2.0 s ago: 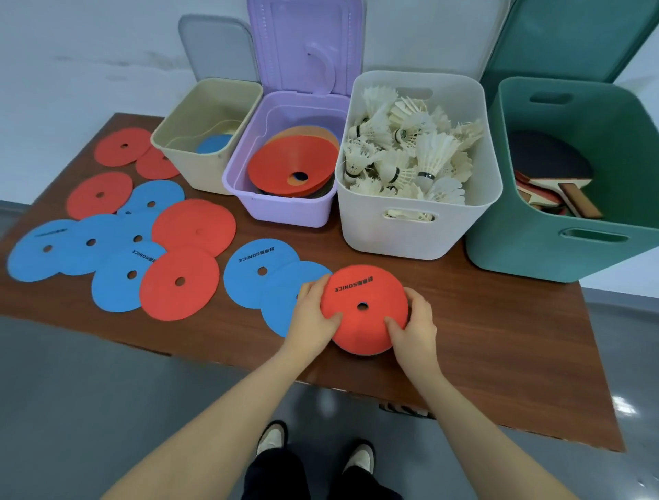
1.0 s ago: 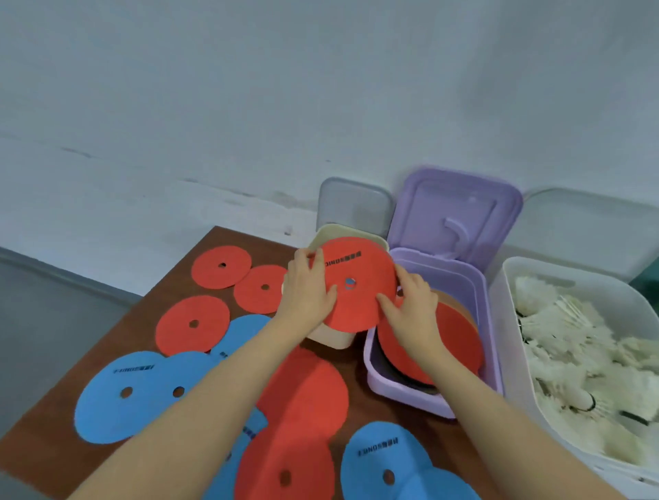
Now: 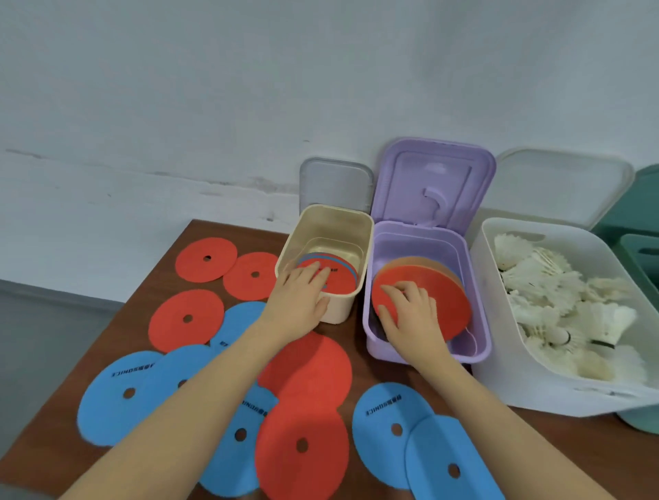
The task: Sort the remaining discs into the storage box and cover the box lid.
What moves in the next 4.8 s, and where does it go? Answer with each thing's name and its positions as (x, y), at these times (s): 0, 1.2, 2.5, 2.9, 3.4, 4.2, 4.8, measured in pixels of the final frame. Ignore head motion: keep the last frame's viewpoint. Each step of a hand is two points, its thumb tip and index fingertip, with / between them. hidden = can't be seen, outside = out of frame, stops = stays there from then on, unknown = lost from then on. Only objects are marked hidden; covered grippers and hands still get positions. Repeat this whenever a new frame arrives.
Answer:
blue disc with black lettering: (394, 430) (391, 415) hidden hidden hidden hidden hidden
plain blue disc: (452, 469) (416, 455) (306, 453) (329, 462) (329, 467) (321, 280) (323, 273)
plain red disc: (302, 445) (302, 445) (276, 409) hidden hidden (308, 231) (332, 247)
left hand: (325, 299)/(321, 282) (382, 445)/(375, 403) (289, 458)/(273, 416) (310, 468)/(299, 413) (318, 477)/(298, 414) (308, 287)/(283, 239) (314, 253)/(314, 229)
right hand: (385, 308)/(384, 293) (422, 445)/(459, 429) (334, 465)/(347, 423) (356, 476)/(368, 433) (364, 475)/(365, 432) (351, 283)/(356, 249) (350, 259)/(362, 244)

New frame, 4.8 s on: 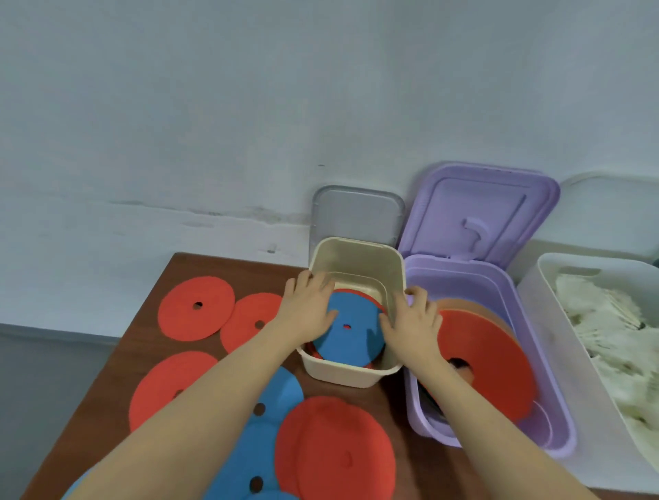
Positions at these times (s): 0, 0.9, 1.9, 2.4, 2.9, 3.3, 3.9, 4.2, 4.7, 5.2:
plain red disc: (346, 457) (346, 457) (346, 457) (372, 435) (335, 416) (338, 428) (333, 339) (356, 284) (342, 287) (340, 293)
plain red disc: (288, 438) (288, 438) (288, 438) (304, 416) (297, 417) (295, 431) (272, 348) (306, 288) hidden hidden
blue disc with black lettering: outside outside outside (335, 472) (314, 478) (312, 497) (296, 422) (330, 352) (349, 325) (349, 329)
left hand: (338, 306)/(334, 273) outside/(254, 463) outside/(255, 491) (305, 486)/(284, 425) (292, 496)/(285, 433) outside/(279, 435) (264, 418)/(255, 360) (308, 349)/(297, 293) (329, 318)/(331, 282) (281, 345)/(285, 309)
right hand: (382, 313)/(394, 290) outside/(338, 493) outside (359, 493)/(396, 462) (338, 493)/(365, 451) outside/(363, 474) (338, 439)/(363, 396) (368, 365)/(389, 327) (378, 325)/(385, 305) (345, 366)/(352, 334)

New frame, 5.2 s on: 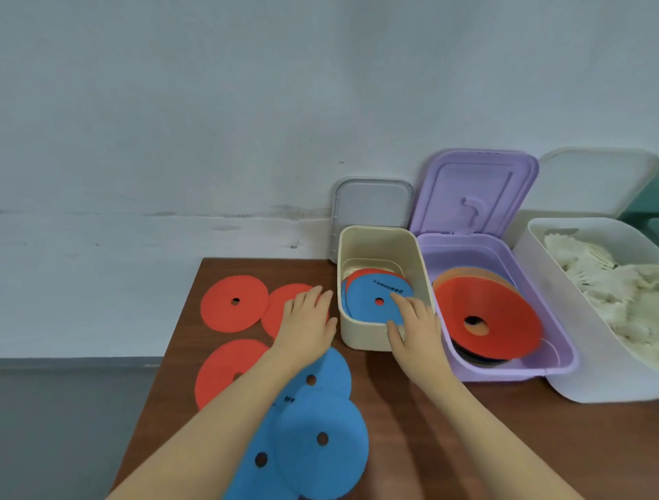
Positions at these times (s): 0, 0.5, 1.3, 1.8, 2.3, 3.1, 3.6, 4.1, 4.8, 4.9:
plain blue disc: (322, 439) (316, 447) (255, 476) outside outside (318, 338) (382, 285) (378, 300) stops
plain blue disc: (259, 460) (259, 460) (221, 492) hidden hidden hidden hidden hidden hidden hidden
blue disc with black lettering: (197, 483) (201, 489) (216, 464) hidden hidden hidden hidden hidden hidden hidden
plain red disc: (231, 371) (231, 371) (231, 371) (231, 371) (231, 371) (231, 371) (231, 371) (231, 371) (244, 379) (258, 385)
left hand: (333, 313)/(330, 284) (235, 452)/(213, 414) (215, 496)/(189, 447) outside/(199, 454) outside/(202, 443) (296, 341)/(280, 284) (367, 269)/(360, 240) (302, 293)/(298, 265) (241, 389)/(219, 348) (249, 392)/(230, 354)
right hand: (390, 323)/(391, 296) (321, 439)/(357, 405) (256, 491)/(297, 432) outside/(276, 465) outside/(267, 469) (337, 350)/(356, 310) (406, 283)/(418, 264) (358, 302)/(360, 291) (318, 388)/(335, 362) (318, 390)/(333, 363)

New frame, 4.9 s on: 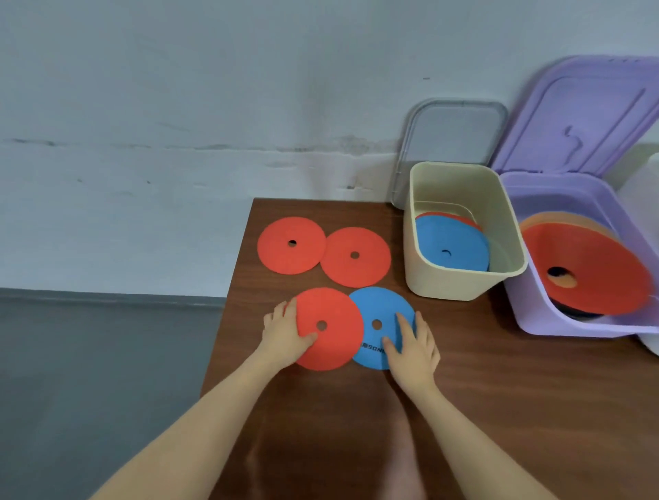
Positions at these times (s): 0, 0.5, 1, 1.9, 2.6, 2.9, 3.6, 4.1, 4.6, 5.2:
blue disc with black lettering: (378, 325) (368, 304) (342, 270) (328, 234) (330, 241) (331, 244) (341, 268) (387, 190) (451, 169) (429, 224)
plain red disc: (322, 327) (368, 347) (338, 314) (334, 261) (332, 271) (333, 275) (338, 311) (380, 247) (455, 213) (445, 255)
plain red disc: (291, 244) (291, 244) (291, 244) (295, 236) (322, 232) (323, 234) (330, 262) (375, 183) (465, 155) hidden
plain red disc: (355, 256) (355, 256) (355, 256) (368, 239) hidden hidden hidden hidden hidden hidden
left hand: (316, 332)/(293, 295) (350, 345)/(336, 308) (315, 323)/(308, 282) (302, 249)/(283, 230) (305, 262)/(292, 244) (313, 271)/(292, 249) (312, 309)/(300, 273) (348, 244)/(334, 200) (444, 200)/(431, 176) (449, 150)/(435, 112)
right hand: (385, 334)/(399, 309) (388, 350)/(407, 321) (360, 317)/(376, 283) (346, 252)/(379, 240) (338, 268)/(370, 250) (337, 271)/(364, 254) (354, 317)/(372, 282) (407, 260)/(435, 218) (497, 212)/(507, 182) (505, 156)/(506, 123)

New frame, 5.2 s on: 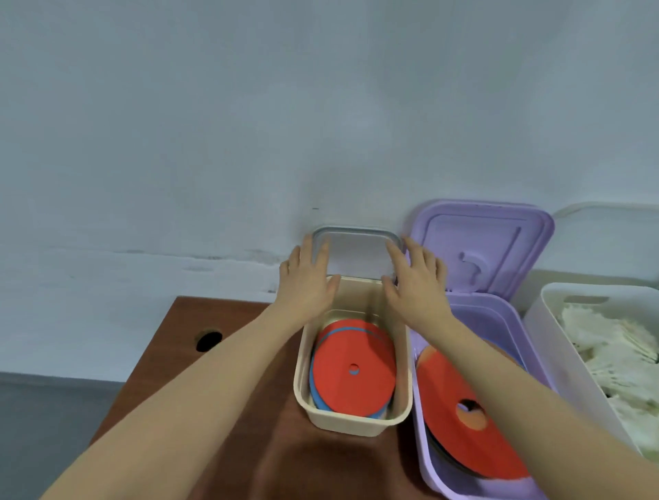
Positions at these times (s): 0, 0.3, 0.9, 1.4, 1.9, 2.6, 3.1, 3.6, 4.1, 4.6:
gray box lid: (355, 258) (355, 258) (345, 253) (342, 253) (344, 252) (329, 267) (322, 274) (318, 243) (344, 288) (351, 352)
left hand: (336, 273)/(324, 236) (340, 261)/(327, 221) (318, 253)/(306, 221) (313, 245)/(306, 220) (315, 248)/(307, 222) (299, 270)/(283, 238) (272, 254)/(277, 247) (259, 217)/(262, 204) (301, 299)/(296, 284) (314, 427)/(316, 405)
right hand: (389, 282)/(392, 249) (384, 283)/(391, 241) (376, 267)/(385, 227) (368, 263)/(380, 223) (375, 269)/(384, 227) (362, 286)/(370, 243) (365, 258)/(360, 241) (371, 222)/(365, 209) (402, 299)/(395, 280) (407, 428)/(402, 412)

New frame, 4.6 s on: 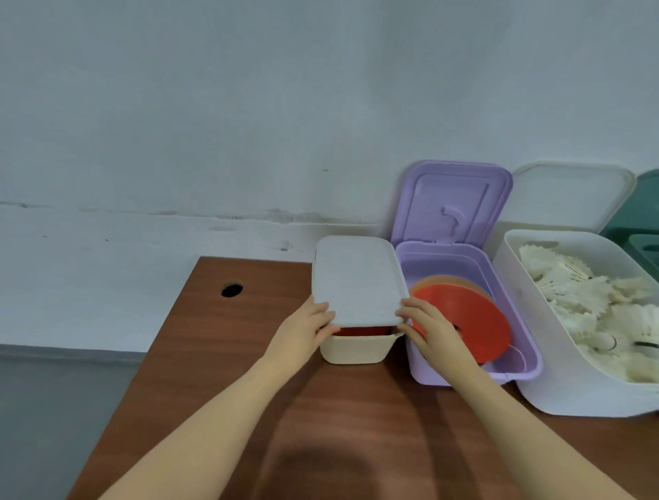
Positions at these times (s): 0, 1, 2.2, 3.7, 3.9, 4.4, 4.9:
gray box lid: (358, 280) (351, 288) (352, 301) (355, 302) (352, 302) (340, 304) (340, 304)
left hand: (335, 323)/(334, 313) (321, 348)/(317, 339) (341, 274)/(327, 251) (337, 270)/(320, 249) (338, 266)/(322, 246) (435, 199)/(423, 165) (437, 180)/(423, 157)
right hand: (403, 326)/(399, 316) (388, 345)/(387, 337) (371, 280)/(373, 261) (364, 276)/(374, 260) (371, 273)/(376, 259) (485, 207)/(493, 181) (483, 205)/(500, 171)

